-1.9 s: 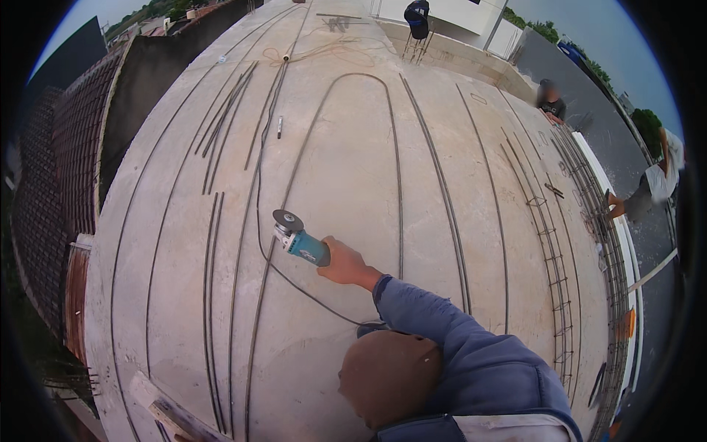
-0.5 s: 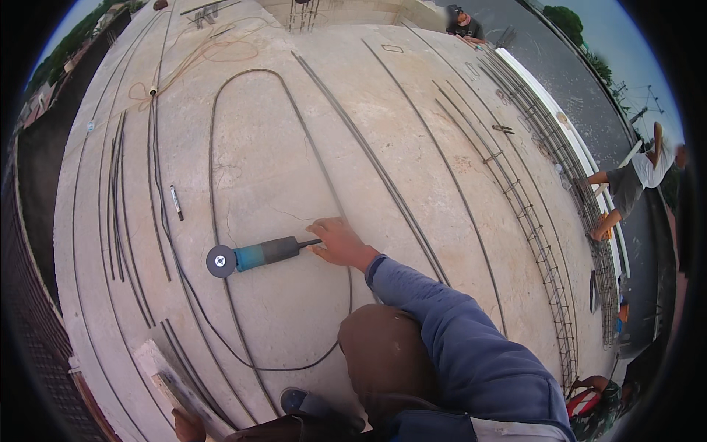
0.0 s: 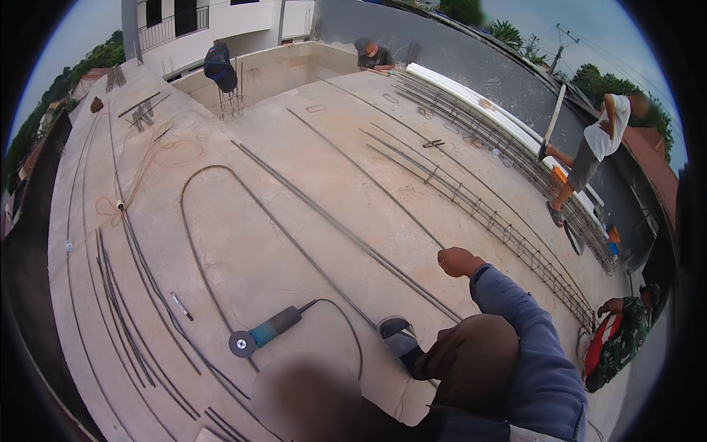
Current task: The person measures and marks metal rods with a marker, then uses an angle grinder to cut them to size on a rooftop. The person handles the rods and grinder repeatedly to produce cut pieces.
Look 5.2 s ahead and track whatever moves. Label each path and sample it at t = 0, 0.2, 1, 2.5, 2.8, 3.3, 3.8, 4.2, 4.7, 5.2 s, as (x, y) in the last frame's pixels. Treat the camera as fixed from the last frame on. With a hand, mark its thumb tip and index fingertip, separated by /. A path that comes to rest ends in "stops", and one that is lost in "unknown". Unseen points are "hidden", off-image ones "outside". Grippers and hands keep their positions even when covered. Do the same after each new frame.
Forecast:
white marker pen: (181, 306) (181, 306) (181, 306) (181, 306) (181, 306) (181, 306) (178, 305) (179, 283) (377, 241) (417, 232)
short steel rod: (136, 335) (136, 335) (136, 335) (136, 335) (136, 335) (136, 335) (136, 335) (136, 335) (136, 335) (127, 321)
pair of long steel rods: (359, 243) (359, 243) (347, 245) (336, 245) (328, 235) stops
left hand: outside (234, 337)/(232, 337) (371, 267)/(367, 274) (368, 276)/(356, 282) (275, 326)/(267, 331) (212, 409)/(200, 412) (216, 406)/(204, 411) (215, 405)/(214, 411) (193, 387)/(185, 390) (171, 385)/(170, 390)
right hand: (438, 264)/(439, 262) (426, 279)/(425, 278) (402, 283)/(406, 282) (379, 284)/(382, 277) (364, 270)/(366, 263) (239, 293)/(240, 289) (186, 309)/(192, 296) (188, 286)/(196, 283) (390, 251)/(385, 240) (426, 246)/(421, 236)

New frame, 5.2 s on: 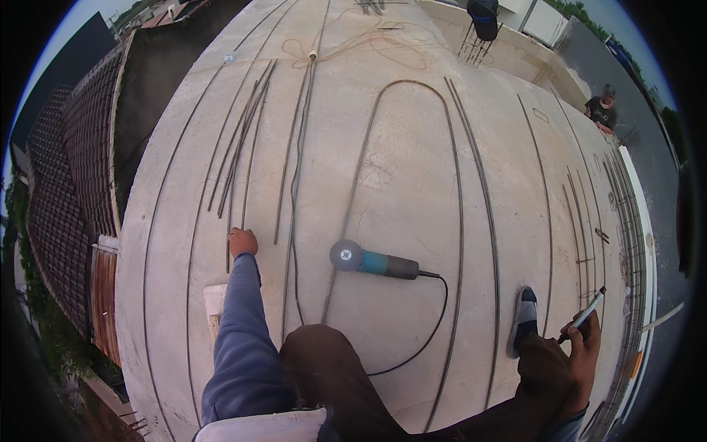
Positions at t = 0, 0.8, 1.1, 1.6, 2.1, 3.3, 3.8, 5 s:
white marker pen: (583, 314) (521, 219) (521, 165) (518, 167) (519, 168) (510, 194) (491, 164) (483, 177)
short steel rod: (253, 152) (421, 151) (472, 165) (470, 154) (479, 169) (479, 169) (488, 172) (484, 175)
pair of long steel rods: (494, 249) (494, 249) (494, 249) (494, 249) (494, 249) (496, 263) (496, 307) (488, 292)
left hand: (243, 231)/(237, 232) (412, 216)/(409, 234) (473, 230)/(470, 241) (491, 227)/(487, 235) (494, 264)/(480, 261) (493, 314)/(484, 303) (493, 316)/(488, 303) (484, 328)/(479, 321)
right hand: (573, 330)/(576, 318) (517, 226)/(519, 221) (520, 175)/(521, 169) (517, 176)/(518, 170) (517, 176)/(518, 169) (510, 199)/(507, 190) (484, 175)/(488, 175) (479, 187)/(480, 177)

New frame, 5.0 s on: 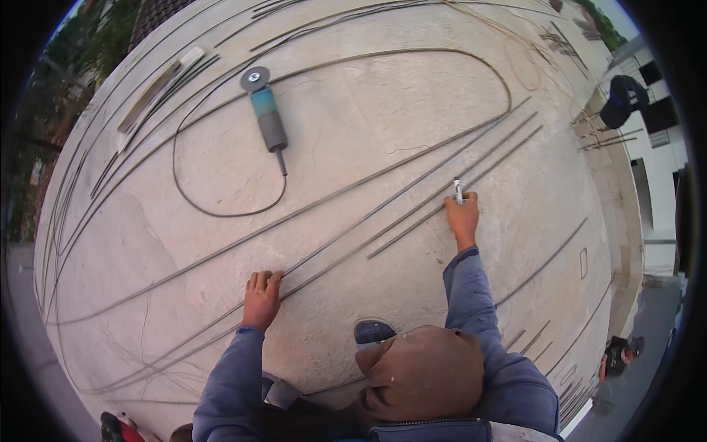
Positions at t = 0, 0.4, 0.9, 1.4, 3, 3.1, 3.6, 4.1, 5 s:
white marker pen: (458, 191) (451, 191) (450, 182) (447, 179) (372, 268) (383, 251) (446, 217) (383, 257) (391, 254)
pair of long steel rods: (315, 265) (364, 235) (369, 236) (353, 249) (339, 275) (330, 276) stops
black marker cap: hidden hidden hidden hidden (394, 292) (383, 284) (365, 284) hidden hidden
left hand: (274, 288)/(278, 275) (275, 288)/(281, 276) (273, 292)/(282, 279) (282, 290)/(287, 281) (350, 265)/(352, 256) (352, 264)/(356, 261) (363, 285)/(357, 287) (337, 279)/(333, 273) (337, 276)/(333, 268)
right hand: (446, 198)/(460, 197) (443, 200)/(458, 199) (439, 194)/(455, 193) (439, 190)/(454, 184) (373, 271)/(367, 274) (380, 254)/(374, 258) (436, 214)/(431, 223) (372, 257)/(372, 246) (377, 254)/(379, 249)

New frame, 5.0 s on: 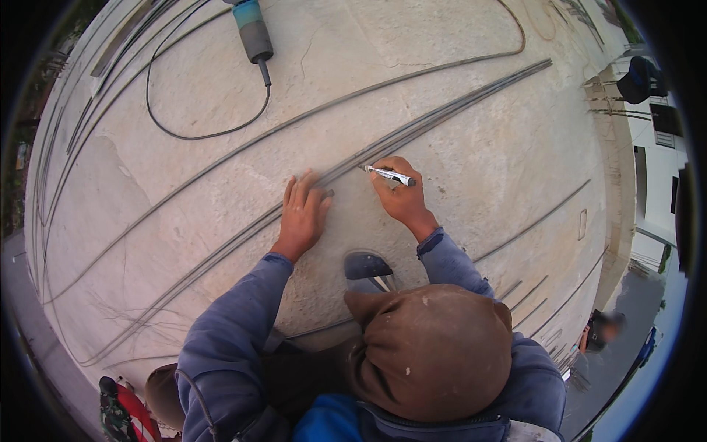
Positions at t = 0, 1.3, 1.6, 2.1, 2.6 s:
white marker pen: (390, 176) (301, 212) (397, 168) (276, 241) (288, 229)
short steel rod: (460, 112) (395, 154) (389, 167) (255, 256) (261, 244)
black marker cap: hidden (162, 261) (162, 295) (239, 276) (182, 285)
left hand: (327, 200)/(322, 191) (158, 267)/(153, 261) (167, 298)/(162, 295) (241, 284)/(232, 278) (184, 286)/(179, 282)
right hand: (374, 174)/(375, 169) (319, 221)/(315, 221) (397, 176)/(390, 172) (279, 251)/(269, 252) (289, 238)/(278, 235)

